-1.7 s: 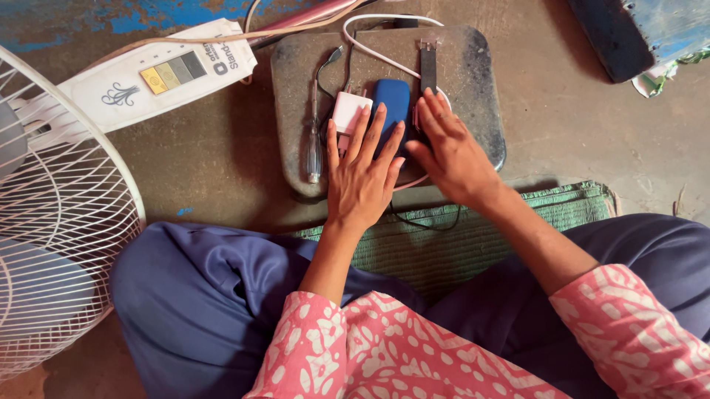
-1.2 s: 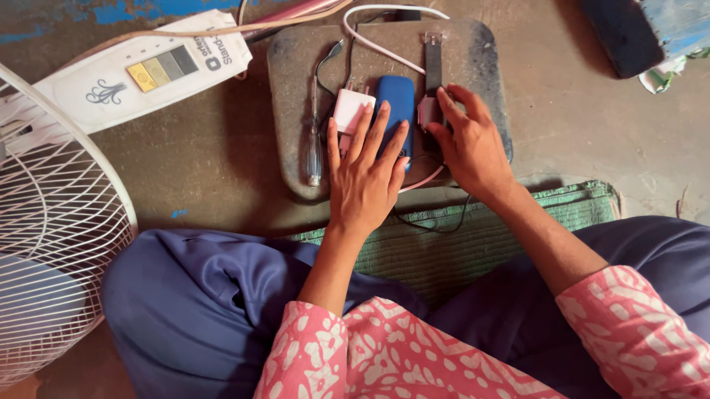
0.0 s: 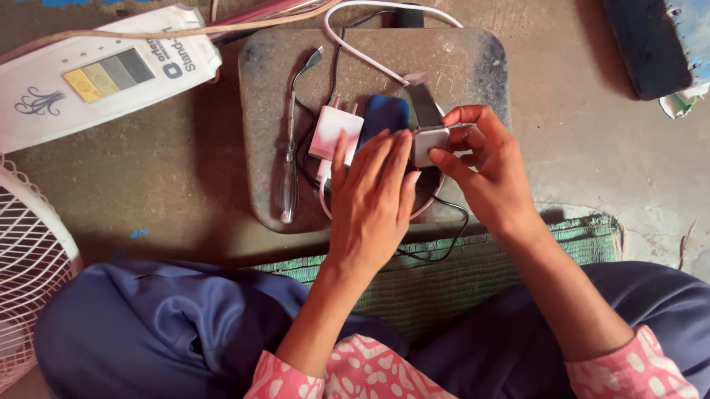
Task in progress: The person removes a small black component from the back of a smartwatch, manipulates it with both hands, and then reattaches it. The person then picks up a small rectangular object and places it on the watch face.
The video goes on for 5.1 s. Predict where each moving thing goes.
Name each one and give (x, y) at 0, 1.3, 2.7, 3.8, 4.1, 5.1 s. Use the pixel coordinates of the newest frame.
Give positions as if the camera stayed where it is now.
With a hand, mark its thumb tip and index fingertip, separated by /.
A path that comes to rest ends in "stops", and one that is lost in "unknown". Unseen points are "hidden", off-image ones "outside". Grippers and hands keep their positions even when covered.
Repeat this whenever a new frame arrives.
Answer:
smartwatch case with dark strap: (429, 142) (408, 156) (409, 160) (387, 168) (381, 170) (378, 157)
silver watch back cover: (430, 146) (416, 156) (417, 159) (426, 146) (413, 139) (413, 139)
left hand: (414, 174)/(404, 132) (404, 176)/(398, 148) (414, 177)/(405, 150) (370, 179)/(370, 146) (371, 181)/(366, 138) (372, 174)/(380, 148)
right hand: (433, 155)/(447, 122) (420, 173)/(426, 129) (421, 182)/(434, 111) (450, 156)/(445, 130) (412, 168)/(405, 151) (394, 177)/(387, 160)

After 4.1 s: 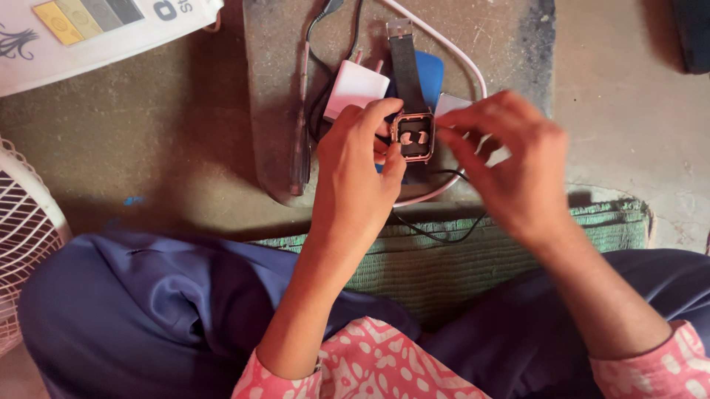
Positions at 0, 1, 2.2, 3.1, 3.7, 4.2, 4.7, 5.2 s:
smartwatch case with dark strap: (413, 135) (411, 120) (416, 128) (411, 117) stops
black watch electronics module: (414, 137) (411, 140) (417, 146) (420, 141) (402, 198) (406, 180) (425, 146) (420, 148)
left hand: (398, 148)/(398, 96) (402, 139)/(412, 109) (392, 150)/(409, 113) (419, 143)/(423, 113) (391, 199)/(400, 178) (396, 185)/(404, 163) (413, 145)/(422, 115) (407, 152)/(414, 119)
right hand: (448, 134)/(443, 114) (425, 144)/(419, 124) (434, 139)/(433, 132) (437, 135)/(436, 118) (418, 209)/(411, 178) (424, 187)/(420, 173) (439, 149)/(449, 137) (443, 142)/(447, 133)

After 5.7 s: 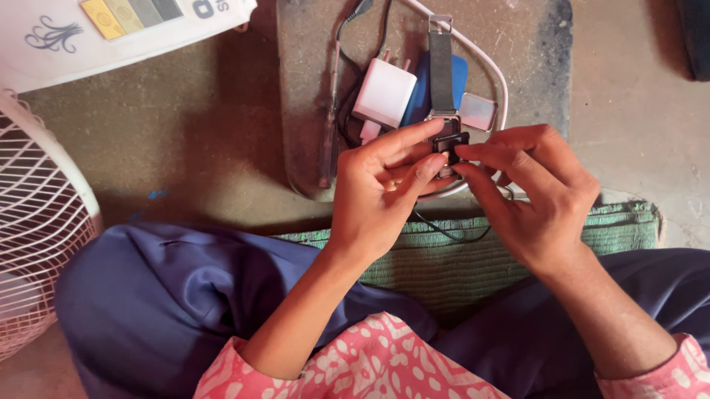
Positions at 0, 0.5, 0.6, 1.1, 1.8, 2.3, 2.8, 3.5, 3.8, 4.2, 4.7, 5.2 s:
black watch electronics module: (450, 153) (452, 155) (447, 155) (453, 159) (471, 168) (464, 165) (463, 156) (455, 158) (461, 160) (460, 162) (464, 166) (457, 154)
left hand: (440, 159)/(444, 120) (441, 163)/(445, 129) (437, 160)/(440, 125) (437, 166)/(444, 128) (445, 173)/(459, 157) (452, 176)/(454, 169) (444, 167)/(448, 133) (440, 168)/(445, 137) (437, 165)/(446, 126) (444, 183)/(457, 133) (455, 180)/(454, 146) (442, 164)/(443, 138)
right hand: (464, 165)/(469, 146) (464, 164)/(468, 154) (471, 176)/(473, 167) (538, 107)/(543, 105) (511, 129)/(518, 114) (486, 170)/(479, 148) (474, 170)/(477, 138) (472, 170)/(468, 150) (475, 171)/(476, 152) (477, 163)/(488, 163) (471, 171)/(482, 148) (477, 163)/(473, 139)

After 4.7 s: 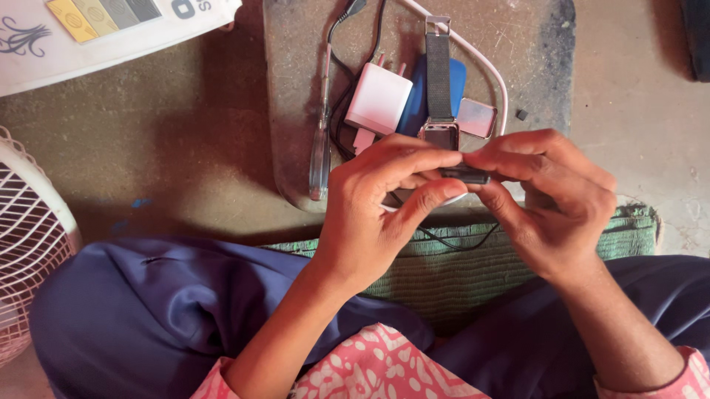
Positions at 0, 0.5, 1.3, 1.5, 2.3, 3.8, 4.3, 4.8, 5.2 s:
black watch electronics module: (465, 174) (456, 160) (450, 154) (450, 156) (447, 168) (460, 164) (461, 175) (453, 169) (453, 166)
left hand: (455, 189)/(454, 154) (442, 172)/(443, 144) (435, 170)/(432, 143) (434, 167)/(429, 143) (442, 172)/(437, 169) (443, 177)/(443, 148) (459, 188)/(450, 161) (447, 180)/(445, 148) (452, 184)/(442, 125)
right hand: (471, 178)/(483, 155) (477, 170)/(473, 144) (468, 167)/(465, 134) (460, 170)/(463, 136) (465, 163)/(458, 135) (479, 173)/(481, 145) (479, 176)/(483, 158) (479, 176)/(478, 149) (479, 184)/(482, 154)

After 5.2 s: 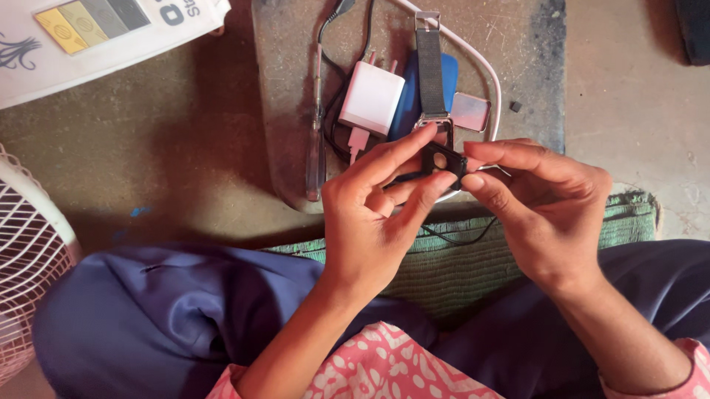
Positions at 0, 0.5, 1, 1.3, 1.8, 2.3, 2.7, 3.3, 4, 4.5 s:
black watch electronics module: (446, 163) (437, 165) (436, 166) (434, 170) (432, 168) (433, 168) (441, 172) hidden hidden hidden
left hand: (446, 181)/(433, 122) (443, 196)/(440, 119) (437, 191)/(432, 125) (436, 192)/(431, 130) (433, 194)/(426, 120) (428, 191)/(416, 120) (417, 180)/(428, 125) (433, 184)/(434, 136) (424, 198)/(436, 141) (418, 173)/(427, 124)
right hand: (474, 180)/(476, 150) (458, 192)/(464, 142) (449, 196)/(455, 158) (448, 195)/(450, 157) (442, 196)/(450, 144) (442, 197)/(446, 154) (452, 193)/(450, 165) (452, 187)/(445, 174) stops

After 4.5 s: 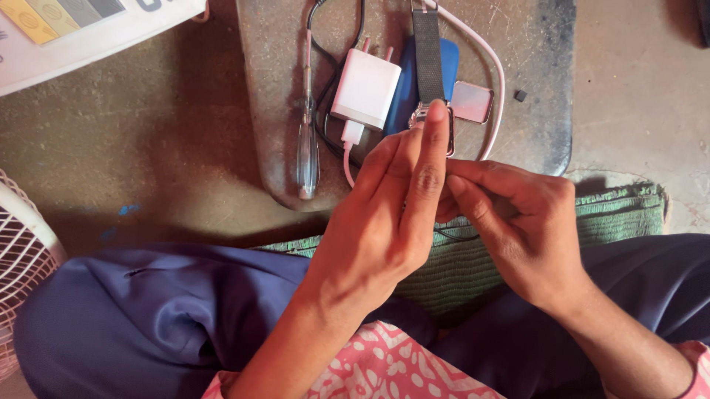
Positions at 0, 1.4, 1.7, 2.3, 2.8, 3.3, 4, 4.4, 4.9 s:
black watch electronics module: hidden (455, 177) (455, 179) (456, 168) (454, 167) (454, 163) (455, 165) (461, 165) (451, 178)
left hand: (418, 170)/(428, 117) (433, 183)/(439, 163) (431, 193)/(435, 168) (429, 194)/(431, 167) (429, 198)/(429, 167) (435, 193)/(429, 172) (443, 200)/(441, 173) (449, 196)/(450, 148) (445, 189)/(440, 158)
right hand: (455, 187)/(445, 163) (470, 177)/(463, 144) (470, 179)/(464, 155) (469, 175)/(474, 141) (469, 171)/(468, 146) (466, 171)/(468, 132) (452, 184)/(465, 125) (455, 180)/(467, 131) (460, 182)/(462, 156)

